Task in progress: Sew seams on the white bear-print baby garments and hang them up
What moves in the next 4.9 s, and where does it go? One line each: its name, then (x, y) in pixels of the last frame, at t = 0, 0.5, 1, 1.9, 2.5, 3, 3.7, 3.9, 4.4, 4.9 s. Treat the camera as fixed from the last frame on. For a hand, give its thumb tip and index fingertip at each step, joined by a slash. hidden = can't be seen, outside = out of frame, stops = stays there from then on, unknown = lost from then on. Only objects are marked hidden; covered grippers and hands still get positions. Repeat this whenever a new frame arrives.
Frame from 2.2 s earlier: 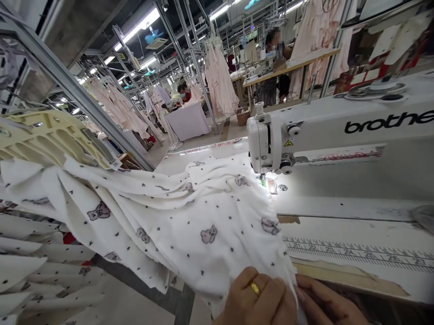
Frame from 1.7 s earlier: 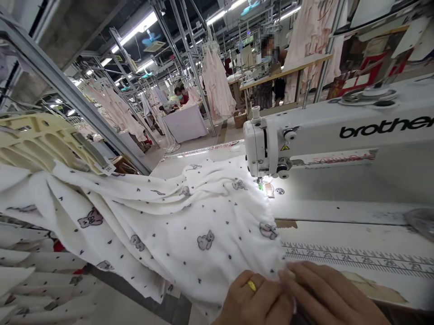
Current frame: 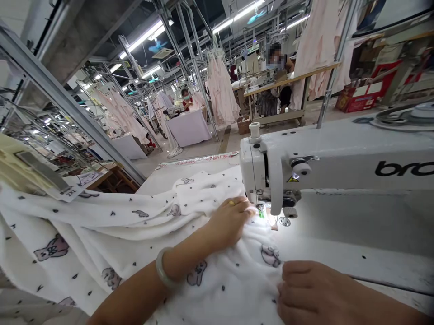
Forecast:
white bear-print garment: (176, 237) (174, 239) (170, 233) (174, 233) (173, 232) (174, 228) (170, 228) (169, 231) (166, 228) (168, 227)
left hand: (243, 219)/(253, 221) (235, 229)/(241, 222) (242, 228)/(257, 221) (235, 231)/(232, 234) (253, 241)/(263, 228) (250, 225)/(255, 222) (263, 235)/(260, 230) (280, 269)/(264, 242) (246, 223)/(244, 234) (252, 238)/(250, 224)

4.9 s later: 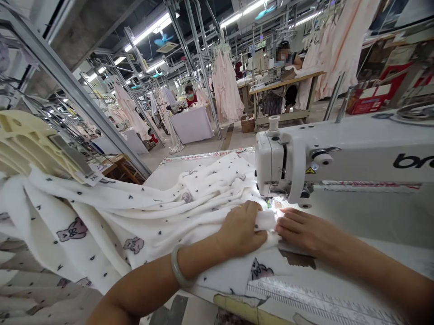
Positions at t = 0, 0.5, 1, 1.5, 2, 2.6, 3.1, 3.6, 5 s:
left hand: (262, 229)/(259, 216) (276, 226)/(266, 222) (265, 234)/(271, 230) (262, 241)/(276, 233) (261, 229)/(272, 225) (263, 224)/(270, 221) (261, 226)/(263, 225) (245, 233)/(258, 223) (263, 233)/(275, 227)
right hand: (283, 233)/(272, 233) (289, 238)/(284, 246) (292, 241)/(303, 256) (290, 234)/(276, 228) (287, 228)/(274, 219) (288, 233)/(278, 228) (291, 259)/(277, 260) (292, 271)/(278, 267) (292, 272)/(277, 261)

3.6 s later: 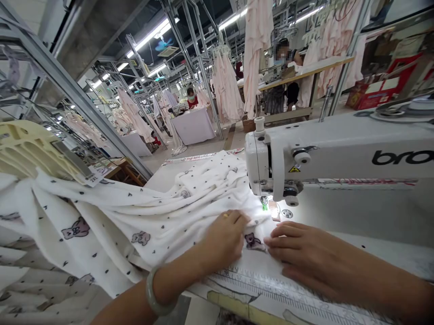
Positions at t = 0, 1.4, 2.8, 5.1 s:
white bear-print garment: (180, 212) (178, 210) (181, 206) (159, 200)
left hand: (239, 231)/(252, 221) (258, 231)/(269, 225) (264, 231)/(268, 235) (206, 170)/(211, 172)
right hand: (281, 267)/(269, 264) (282, 268)/(268, 259) (279, 241)/(285, 252) unknown

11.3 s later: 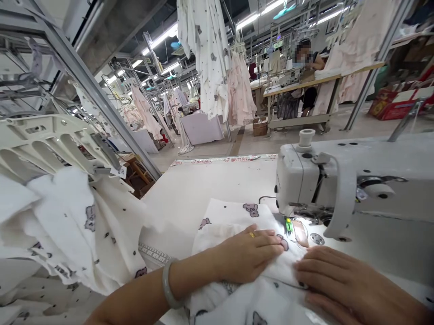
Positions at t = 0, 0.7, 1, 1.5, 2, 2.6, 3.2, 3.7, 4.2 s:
curved bear-print fabric piece: (237, 227) (245, 216) (245, 212) (241, 211) (242, 210) (239, 206) (232, 206) (218, 194) (207, 198)
wide bear-print fabric piece: (252, 305) (252, 305) (252, 305) (252, 305) (252, 305) (252, 305) (244, 307) (255, 303) (265, 299)
left hand: (274, 259)/(288, 252) (276, 241)/(294, 243) (276, 238)/(291, 240) (274, 237)/(290, 240) (280, 246)/(291, 247) (270, 226)/(287, 229) (266, 221)/(286, 224) (242, 193)/(252, 190) (300, 276)/(284, 253)
right hand: (308, 295)/(287, 273) (307, 269)/(294, 256) (308, 270)/(290, 252) (308, 264)/(291, 246) (307, 265)/(291, 251) (305, 261)/(287, 236) (273, 278)/(264, 258) unknown

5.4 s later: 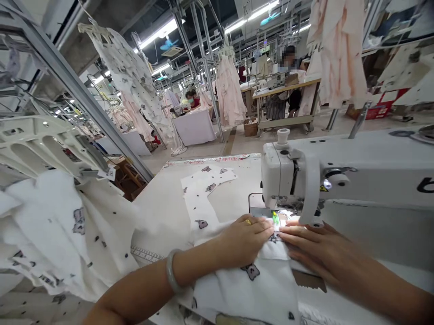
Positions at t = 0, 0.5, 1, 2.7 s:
curved bear-print fabric piece: (199, 197) (199, 197) (199, 197) (157, 208)
wide bear-print fabric piece: (250, 273) (249, 268) (252, 258) (216, 219)
left hand: (263, 241)/(275, 230) (264, 235)/(280, 232) (269, 236)/(276, 232) (181, 219)/(180, 225)

